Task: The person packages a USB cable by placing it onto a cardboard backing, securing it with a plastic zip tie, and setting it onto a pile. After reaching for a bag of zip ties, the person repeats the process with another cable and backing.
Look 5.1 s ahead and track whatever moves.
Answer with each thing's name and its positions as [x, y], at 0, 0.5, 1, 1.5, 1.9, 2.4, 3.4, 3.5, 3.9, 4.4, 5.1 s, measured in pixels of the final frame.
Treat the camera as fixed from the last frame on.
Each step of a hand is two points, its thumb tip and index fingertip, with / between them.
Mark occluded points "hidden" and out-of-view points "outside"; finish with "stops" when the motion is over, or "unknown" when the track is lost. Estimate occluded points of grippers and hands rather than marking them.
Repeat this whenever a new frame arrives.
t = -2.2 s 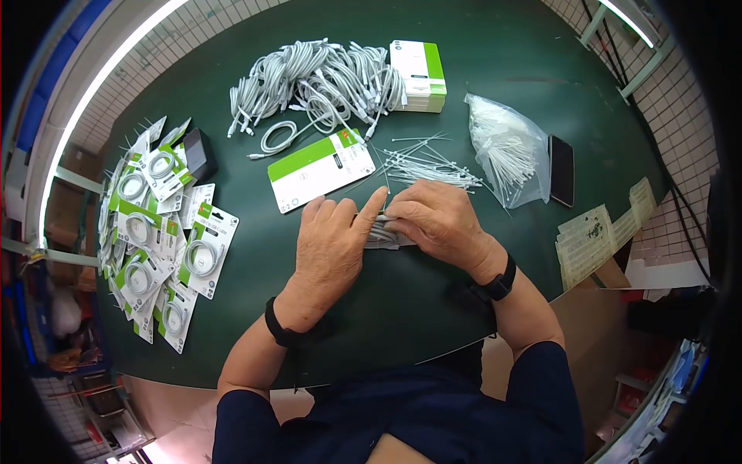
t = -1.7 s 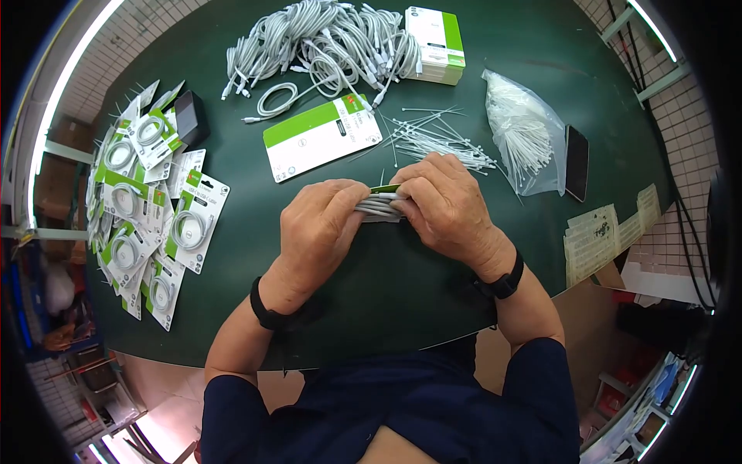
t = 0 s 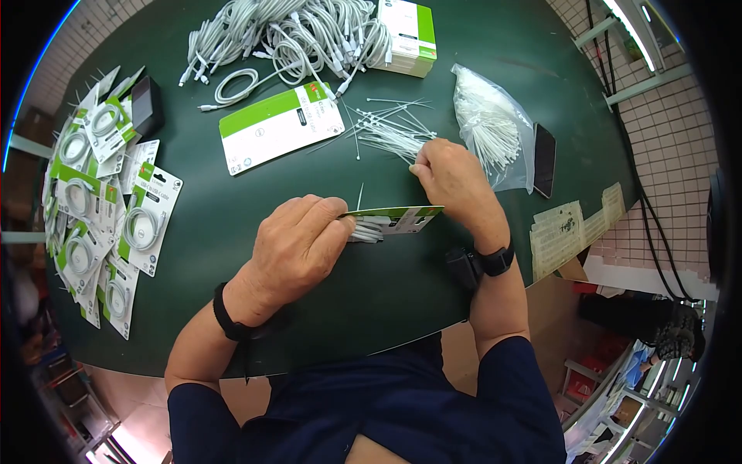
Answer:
green and white backing card with coiled USB cable: hidden [396, 238] [391, 233] [386, 226] [387, 225] [386, 229] [388, 225] [387, 224] [388, 224] [390, 228] [387, 235]
white zip tie: hidden [417, 176] [402, 163] [396, 162] [395, 167] [390, 170] [368, 182] [368, 183] [366, 210] [369, 237] [355, 206]
right hand: [419, 168]/[426, 167] [412, 161]/[404, 155] [398, 158]/[390, 155] [387, 147]/[382, 157] [390, 144]/[378, 146] [388, 143]/[382, 141] [366, 166]/[366, 168] [366, 167]/[366, 168] [361, 189]/[362, 188] [368, 192]/[371, 210] [365, 208]/[355, 200]

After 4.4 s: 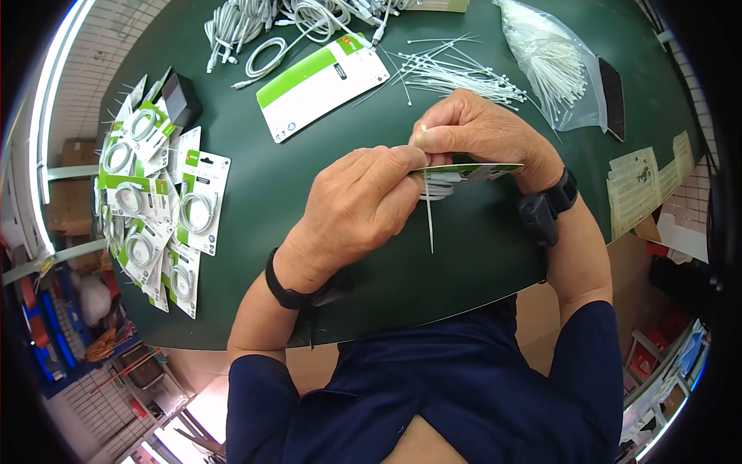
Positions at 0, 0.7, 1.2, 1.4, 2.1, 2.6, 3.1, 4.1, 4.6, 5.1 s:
green and white backing card with coiled USB cable: [450, 176] [448, 186] [408, 184] [409, 187] [411, 192] [416, 194] [417, 196] [404, 189] [398, 185] [396, 185]
white zip tie: [427, 189] [407, 155] [392, 131] [401, 142] [391, 146] [393, 138] [395, 138] [413, 185] [398, 166] [394, 166]
left hand: [406, 185]/[403, 185] [404, 188]/[405, 183] [383, 171]/[383, 158] [383, 173]/[383, 160] [384, 176]/[387, 164] [392, 179]/[393, 169] [395, 182]/[395, 170] [382, 172]/[392, 159] [372, 173]/[385, 156] unknown
right hand: [419, 138]/[427, 158] [420, 157]/[409, 149] [408, 155]/[397, 131] [403, 153]/[399, 138] [391, 136]/[396, 135] [392, 132]/[397, 131] [391, 129]/[398, 126] [420, 186]/[393, 179] [413, 173]/[404, 171] [404, 175]/[416, 182]

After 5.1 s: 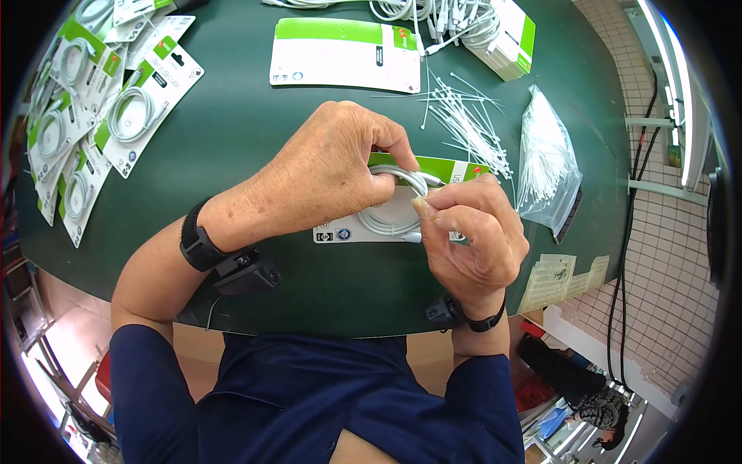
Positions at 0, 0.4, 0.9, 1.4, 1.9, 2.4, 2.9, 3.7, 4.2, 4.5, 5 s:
green and white backing card with coiled USB cable: [397, 204] [396, 204] [390, 208] [408, 203] [430, 229] [432, 236] [424, 241] [447, 154] [441, 122] [434, 140] [419, 144]
white zip tie: [421, 191] [416, 190] [405, 187] [413, 182] [421, 213] [419, 224] hidden hidden hidden hidden hidden
right hand: [418, 201]/[444, 221] [416, 198]/[442, 217] [407, 198]/[418, 211] [491, 171]/[505, 175] [452, 182]/[428, 172] [428, 175]/[424, 184] [415, 169]/[418, 181] [429, 160]/[428, 166] [453, 158]/[444, 121] [453, 157]/[432, 124] [444, 166]/[423, 135]

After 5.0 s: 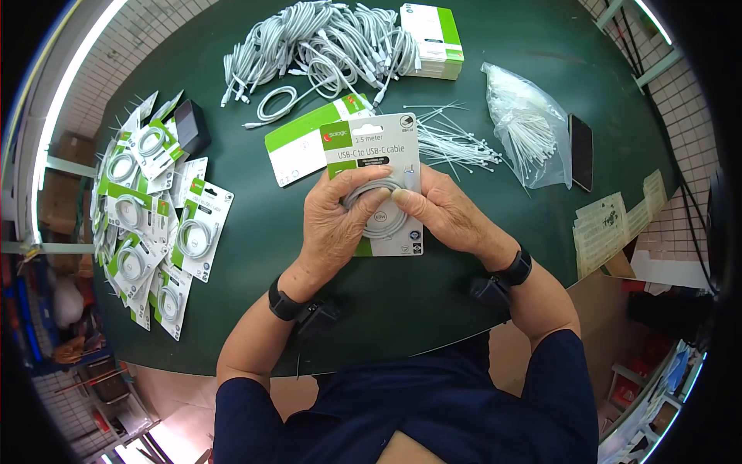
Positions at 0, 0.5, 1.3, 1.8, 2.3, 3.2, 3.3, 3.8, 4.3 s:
green and white backing card with coiled USB cable: [376, 186] [380, 188] [382, 193] [384, 191] [403, 161] [386, 196] [387, 198] [364, 172] [356, 160]
left hand: [386, 196]/[384, 168] [392, 190]/[386, 168] [387, 192]/[385, 171] [378, 191]/[371, 168] [388, 210]/[380, 181] [384, 195]/[369, 152] [379, 193]/[370, 164] [354, 176]/[358, 155] [347, 168]/[345, 147]
right hand: [395, 192]/[380, 176] [397, 177]/[383, 170] [398, 173]/[383, 166] [400, 170]/[382, 164] [431, 150]/[414, 133] [408, 185]/[413, 157] [406, 189]/[409, 162] [449, 145]/[452, 139] [436, 148]/[442, 140]

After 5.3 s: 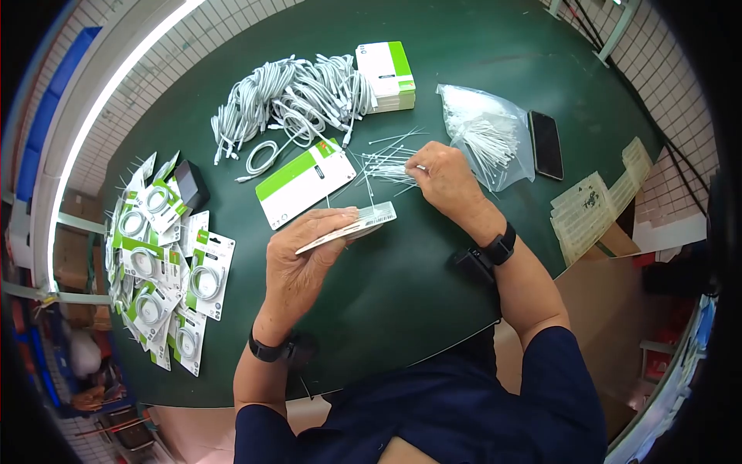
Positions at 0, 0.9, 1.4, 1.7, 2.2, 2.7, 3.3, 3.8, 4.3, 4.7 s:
green and white backing card with coiled USB cable: [350, 226] [340, 227] [328, 217] [318, 212] [321, 218] [319, 217] [329, 228] [369, 264] [375, 274] [343, 251]
white zip tie: [420, 168] [410, 182] [401, 202] [397, 182] [385, 239] [381, 234] [377, 233] [368, 236] [375, 238] [360, 240]
left hand: [345, 236]/[354, 220] [351, 248]/[353, 229] [340, 236]/[338, 219] [334, 236]/[320, 228] [338, 244]/[326, 237] [339, 244]/[326, 239] [340, 252]/[334, 247] [377, 269]/[366, 269] [377, 271]/[363, 268] [311, 223]/[317, 217]
right hand: [412, 166]/[416, 165] [406, 155]/[410, 151] [391, 173]/[385, 165] [376, 211]/[368, 195] [358, 238]/[361, 231] [357, 241]/[356, 234] [359, 248]/[355, 242] [376, 268]/[378, 261] [379, 258]/[379, 256] [378, 204]/[375, 194]

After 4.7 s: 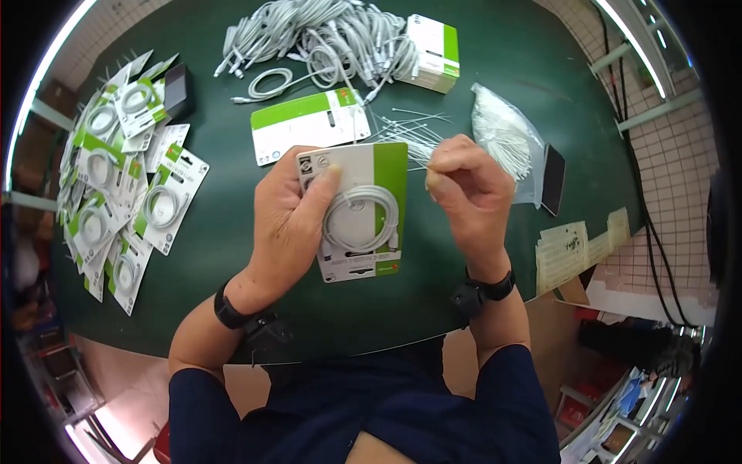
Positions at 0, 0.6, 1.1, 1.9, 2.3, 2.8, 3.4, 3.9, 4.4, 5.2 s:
green and white backing card with coiled USB cable: [357, 213] [353, 216] [351, 214] [354, 199] [352, 197] [355, 205] [365, 214] stops
white zip tie: [380, 208] [349, 204] [358, 194] [360, 201] [359, 197] [363, 222] [378, 186] [370, 203] stops
left hand: [331, 170]/[338, 165] [331, 164]/[342, 158] [344, 177]/[349, 160] [345, 179]/[347, 149] [341, 177]/[342, 146] [345, 184]/[351, 159] [359, 195]/[364, 173] [357, 195]/[362, 171] [358, 195]/[363, 174] [362, 199]/[365, 178]
right hand: [421, 176]/[425, 163] [369, 207]/[349, 202] [366, 192]/[367, 189] [366, 236]/[367, 238] [362, 242]/[376, 238] [360, 218]/[367, 217] [380, 181]/[381, 169] [380, 207]/[374, 202] [378, 203]/[378, 199] [381, 189]/[379, 183]

